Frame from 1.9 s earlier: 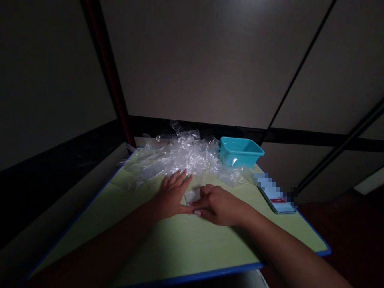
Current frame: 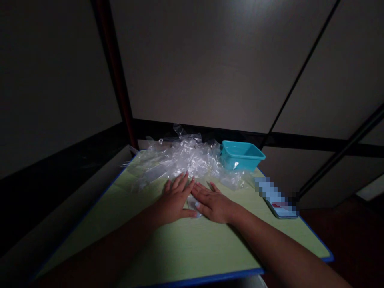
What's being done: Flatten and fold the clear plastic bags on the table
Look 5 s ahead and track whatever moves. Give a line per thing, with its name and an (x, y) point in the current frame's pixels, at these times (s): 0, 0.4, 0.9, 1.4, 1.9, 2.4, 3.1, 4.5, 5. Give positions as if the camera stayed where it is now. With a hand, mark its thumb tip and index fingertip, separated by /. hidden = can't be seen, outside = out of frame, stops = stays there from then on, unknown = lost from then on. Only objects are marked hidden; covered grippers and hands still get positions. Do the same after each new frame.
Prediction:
left hand: (196, 215)/(195, 180) (194, 202)/(193, 193) (191, 216)/(189, 198) (193, 209)/(189, 198) (191, 211)/(188, 196) (192, 213)/(188, 196) (190, 216)/(190, 193) (194, 213)/(205, 202) (193, 215)/(201, 198)
right hand: (196, 207)/(190, 188) (202, 209)/(195, 188) (204, 209)/(198, 186) (200, 210)/(194, 187) (205, 210)/(199, 186) (194, 209)/(192, 186) (204, 215)/(194, 192) (219, 169)/(211, 174) (218, 170)/(207, 178)

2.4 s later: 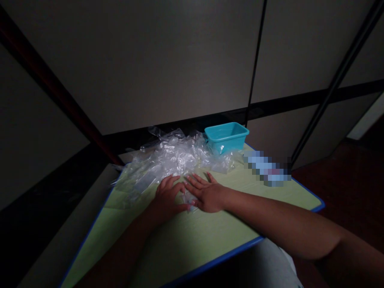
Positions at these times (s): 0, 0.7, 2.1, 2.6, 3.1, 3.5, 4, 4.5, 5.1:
small folded clear plastic packet: (191, 200) (194, 199) (197, 200) (195, 200) (195, 199) (194, 198) (188, 200) (189, 190) (188, 185)
left hand: (190, 209)/(183, 194) (189, 211)/(185, 190) (192, 208)/(200, 194) (192, 210)/(196, 192) (191, 210)/(194, 191) (190, 209)/(192, 191) (181, 186)/(185, 181) (183, 187)/(184, 192) (184, 184)/(185, 185)
right hand: (190, 205)/(184, 183) (201, 207)/(187, 189) (204, 159)/(198, 167) (203, 161)/(195, 172) (198, 168)/(192, 177) (191, 183)/(193, 194) (191, 186)/(194, 201) (189, 187)/(190, 176) (190, 178)/(197, 178)

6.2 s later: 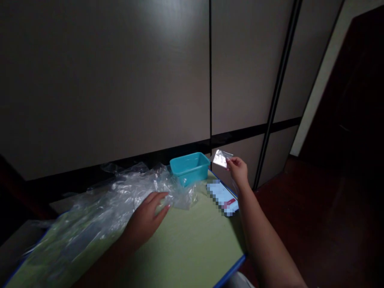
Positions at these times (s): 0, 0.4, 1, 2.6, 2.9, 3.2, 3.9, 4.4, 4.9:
small folded clear plastic packet: (222, 158) (218, 162) (212, 163) hidden hidden hidden hidden hidden hidden
thin clear plastic glove: hidden hidden hidden hidden hidden hidden hidden (116, 198) (116, 230)
left hand: (169, 205)/(170, 196) (183, 177)/(182, 170) (186, 187)/(187, 189) (189, 186)/(188, 179) (189, 185)/(186, 174) (184, 183)/(181, 169) unknown
right hand: (227, 158)/(229, 162) (223, 161)/(224, 164) (217, 163)/(218, 166) unknown

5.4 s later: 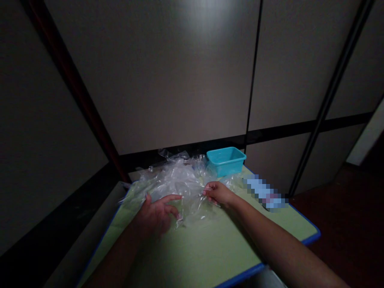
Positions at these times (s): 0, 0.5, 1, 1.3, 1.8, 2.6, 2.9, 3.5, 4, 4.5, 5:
thin clear plastic glove: (191, 205) (194, 236) (194, 246) (195, 248) (193, 244) (192, 248) (187, 233) (191, 222) (193, 219) (189, 238) (189, 238)
left hand: (153, 194)/(180, 198) (182, 207)/(182, 194) (192, 227)/(194, 218) (188, 221)/(188, 217) (183, 209)/(179, 212) (192, 219)/(188, 217) (181, 200)/(177, 204) (181, 209)/(182, 206) (178, 206)/(175, 204) (183, 206)/(182, 200) (192, 221)/(197, 202)
right hand: (201, 194)/(206, 195) (200, 218)/(204, 213) (200, 222)/(204, 214) (203, 224)/(206, 216) (208, 212)/(210, 211) (197, 211)/(201, 210) (198, 204)/(203, 202) (204, 187)/(208, 191) (213, 187)/(213, 189) (205, 202)/(199, 185) (207, 183)/(198, 181)

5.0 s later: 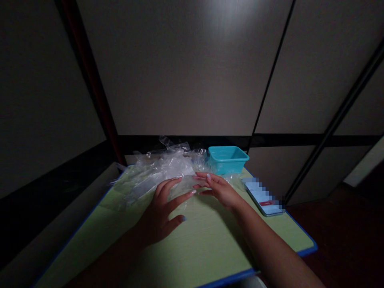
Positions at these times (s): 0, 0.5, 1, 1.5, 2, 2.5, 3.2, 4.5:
thin clear plastic glove: hidden (179, 185) (179, 185) (176, 188) (193, 197) (197, 215) (194, 231) (191, 232)
left hand: (184, 213)/(193, 194) (174, 194)/(173, 183) (176, 194)/(170, 178) (156, 194)/(168, 186) (176, 220)/(187, 222) (176, 238)/(188, 250) (182, 212)/(189, 221) (182, 208)/(183, 201)
right hand: (207, 176)/(197, 174) (206, 178)/(195, 177) (207, 190)/(192, 179) (203, 185)/(192, 181) (209, 180)/(209, 182) (211, 194)/(214, 187) (205, 200)/(210, 195) (201, 199)/(204, 197)

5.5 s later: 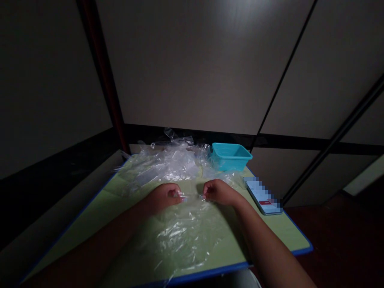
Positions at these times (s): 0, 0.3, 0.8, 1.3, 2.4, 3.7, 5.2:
thin clear plastic glove: (184, 230) (185, 223) (185, 226) (185, 226) (183, 222) (193, 215) (194, 216)
left hand: (184, 200)/(179, 199) (177, 187)/(173, 192) (179, 196)/(178, 190) (176, 194)/(176, 185) (179, 188)/(177, 189) (182, 200)/(183, 202) (185, 202)/(187, 207)
right hand: (205, 197)/(204, 199) (206, 189)/(206, 185) (197, 182)/(194, 193) (205, 180)/(202, 182) (202, 199)/(203, 196) (203, 178)/(202, 187) (211, 193)/(207, 187)

